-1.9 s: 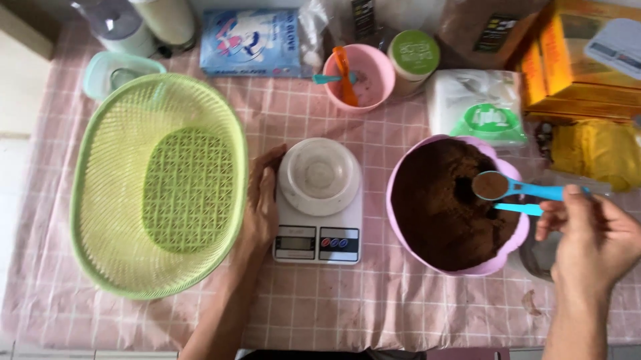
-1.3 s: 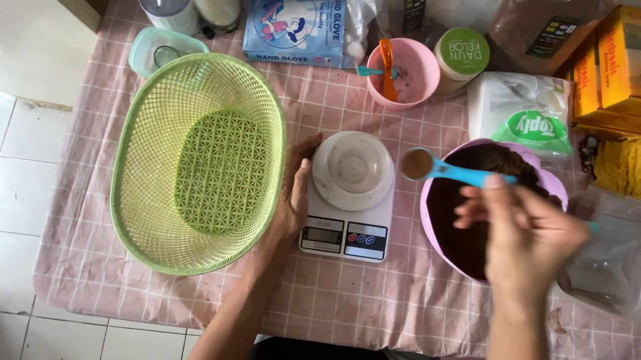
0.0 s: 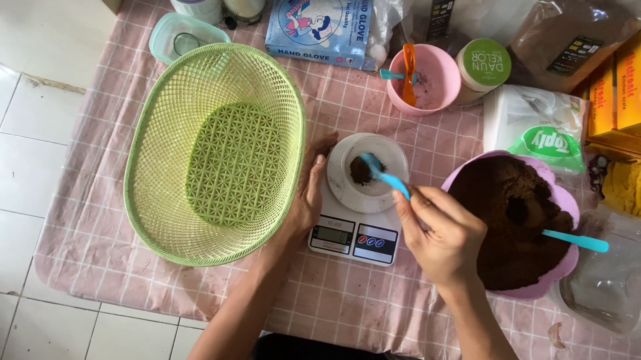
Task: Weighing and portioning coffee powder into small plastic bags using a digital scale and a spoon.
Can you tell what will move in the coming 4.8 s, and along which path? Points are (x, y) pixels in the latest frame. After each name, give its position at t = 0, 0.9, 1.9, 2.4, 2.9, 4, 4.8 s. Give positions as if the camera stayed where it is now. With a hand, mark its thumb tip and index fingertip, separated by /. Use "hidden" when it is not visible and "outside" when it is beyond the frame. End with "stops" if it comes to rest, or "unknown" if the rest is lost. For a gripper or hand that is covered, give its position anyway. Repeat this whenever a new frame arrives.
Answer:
blue measuring scoop: (386, 176) (387, 172) (597, 214) (526, 216) (542, 215) (553, 214) (424, 179)
left hand: (316, 150)/(315, 125) (320, 151)/(317, 123) (329, 160)/(342, 140) (322, 164)/(338, 142) stops
right hand: (399, 188)/(397, 188) (400, 182)/(397, 191) (640, 219)/(638, 220) (537, 220)/(547, 216) (565, 217)/(568, 218) (595, 217)/(586, 223) (443, 192)/(443, 188)

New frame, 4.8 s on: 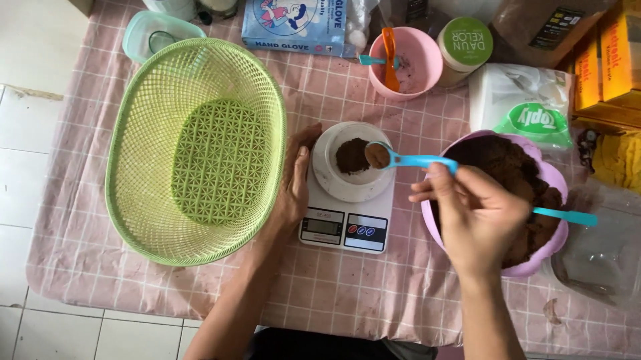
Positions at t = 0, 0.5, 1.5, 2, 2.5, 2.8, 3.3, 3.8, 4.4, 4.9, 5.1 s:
blue measuring scoop: (409, 160) (387, 161) (443, 161) (583, 174) (492, 180) (531, 173) (544, 178) (538, 180) (535, 177) (410, 154) (392, 152)
right hand: (428, 172)/(429, 168) (402, 177)/(401, 172) (476, 168)/(473, 183) (608, 182)/(621, 193) (492, 196)/(499, 185) (552, 172)/(557, 180) (581, 179)/(582, 199) (576, 184)/(575, 199) (576, 185)/(576, 194) (430, 152)/(435, 168) (406, 151)/(416, 170)

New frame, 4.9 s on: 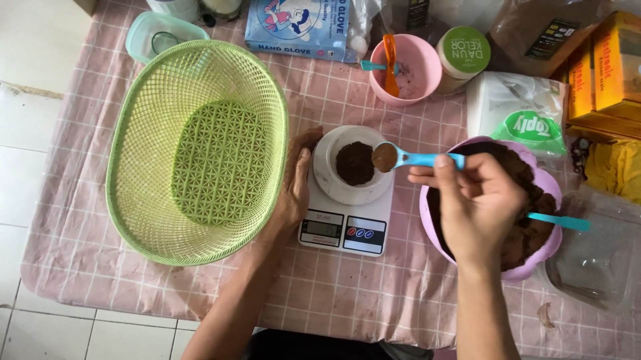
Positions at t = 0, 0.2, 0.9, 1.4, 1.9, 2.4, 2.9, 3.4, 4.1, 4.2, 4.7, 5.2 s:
blue measuring scoop: (416, 159) (397, 156) (410, 156) (413, 156) (491, 163) (545, 183) (549, 178) stops
turquoise plastic spoon: (553, 219) (553, 219) (553, 219) (553, 219) (553, 219) (553, 219) (568, 226) (560, 227) (404, 186) (386, 179) (389, 177) (400, 175)
right hand: (435, 158)/(439, 173) (411, 156)/(421, 176) (433, 155)/(440, 171) (437, 154)/(444, 175) (527, 163)/(529, 157) (559, 186)/(574, 176) (583, 223)/(603, 223) (575, 227)/(575, 228) (420, 199)/(416, 189) (407, 190)/(396, 182) (414, 188)/(402, 180) (422, 187)/(410, 179)

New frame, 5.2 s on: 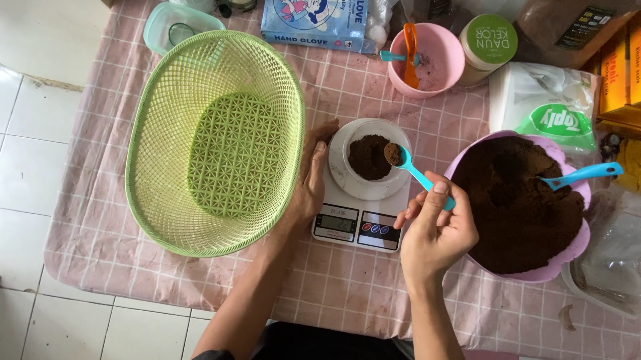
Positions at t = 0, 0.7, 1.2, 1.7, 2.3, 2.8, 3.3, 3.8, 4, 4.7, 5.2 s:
turquoise plastic spoon: (419, 176) (418, 176) (432, 179) (413, 174) (422, 172) (422, 173) (444, 184) (572, 232) (532, 225) (539, 218) (539, 218)
left hand: (319, 141)/(331, 120) (318, 145)/(329, 122) (311, 142)/(325, 121) (318, 139)/(331, 120) (316, 141)/(333, 120) (319, 142)/(331, 120) (324, 147)/(338, 126) (330, 153)/(343, 129) (320, 159)/(332, 131) (348, 173)/(355, 131) (391, 203)/(396, 153)
right hand: (440, 186)/(426, 177) (444, 185)/(431, 177) (460, 187)/(442, 178) (436, 179)/(419, 176) (450, 177)/(432, 172) (451, 179)/(432, 174) (466, 194)/(454, 186) (614, 243)/(590, 238) (540, 228)/(533, 220) outside/(623, 278) outside

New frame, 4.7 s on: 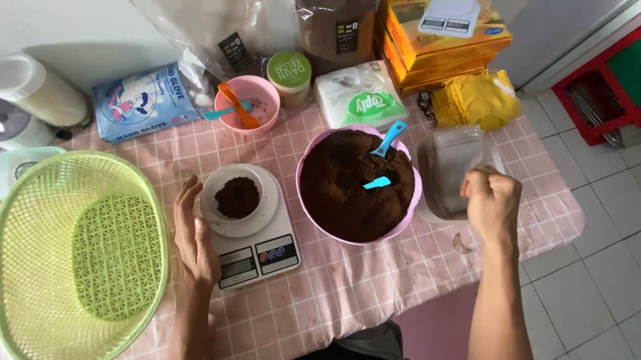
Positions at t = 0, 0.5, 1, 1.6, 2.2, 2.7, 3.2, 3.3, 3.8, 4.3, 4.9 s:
turquoise plastic spoon: (376, 184) (376, 184) (376, 184) (376, 184) (376, 184) (376, 184) (376, 184) (376, 184) (376, 184) (376, 183) (387, 173)
small clear plastic bag: hidden hidden (468, 152) (485, 185) (266, 251) (199, 261) (210, 277) (199, 270) (213, 267) (214, 246) (207, 238)
left hand: (197, 218)/(201, 181) (218, 226)/(223, 186) (241, 242)/(255, 195) (313, 257)/(306, 207) (262, 258)/(210, 211) (221, 270)/(205, 246) (214, 279)/(182, 294) (220, 291)/(184, 287) (238, 290)/(207, 225) (239, 251)/(212, 213) (228, 250)/(192, 208)
right hand: (469, 173)/(461, 200) (447, 145)/(479, 134) (463, 153)/(471, 144) (524, 166)/(518, 160) (291, 224)/(289, 184) (227, 262)/(228, 253) (240, 267)/(231, 259) (247, 264)/(232, 262) (258, 268)/(241, 261) (369, 190)/(371, 174) (394, 179)/(390, 172)

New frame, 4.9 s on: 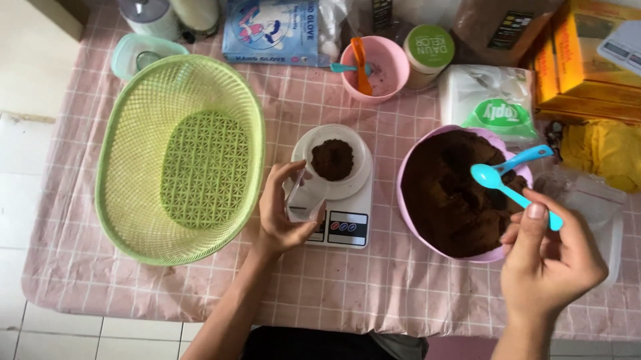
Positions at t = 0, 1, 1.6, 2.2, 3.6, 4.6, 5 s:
turquoise plastic spoon: (514, 195) (345, 170) (355, 175) (372, 179) (353, 178) (345, 180) (323, 185)
small clear plastic bag: (306, 196) (303, 189) (306, 188) (306, 185) (302, 168) (302, 173) (304, 177)
left hand: (322, 214)/(301, 161) (321, 196)/(301, 155) (322, 202)/(300, 155) (321, 207)/(298, 154) (319, 178)/(294, 137) (319, 185)/(297, 140) (318, 196)/(297, 144)
right hand: (534, 206)/(529, 197) (351, 180)/(344, 167) (365, 182)/(361, 171) (387, 192)/(382, 179) (356, 191)/(356, 173) (361, 193)/(354, 178) (327, 200)/(322, 184)

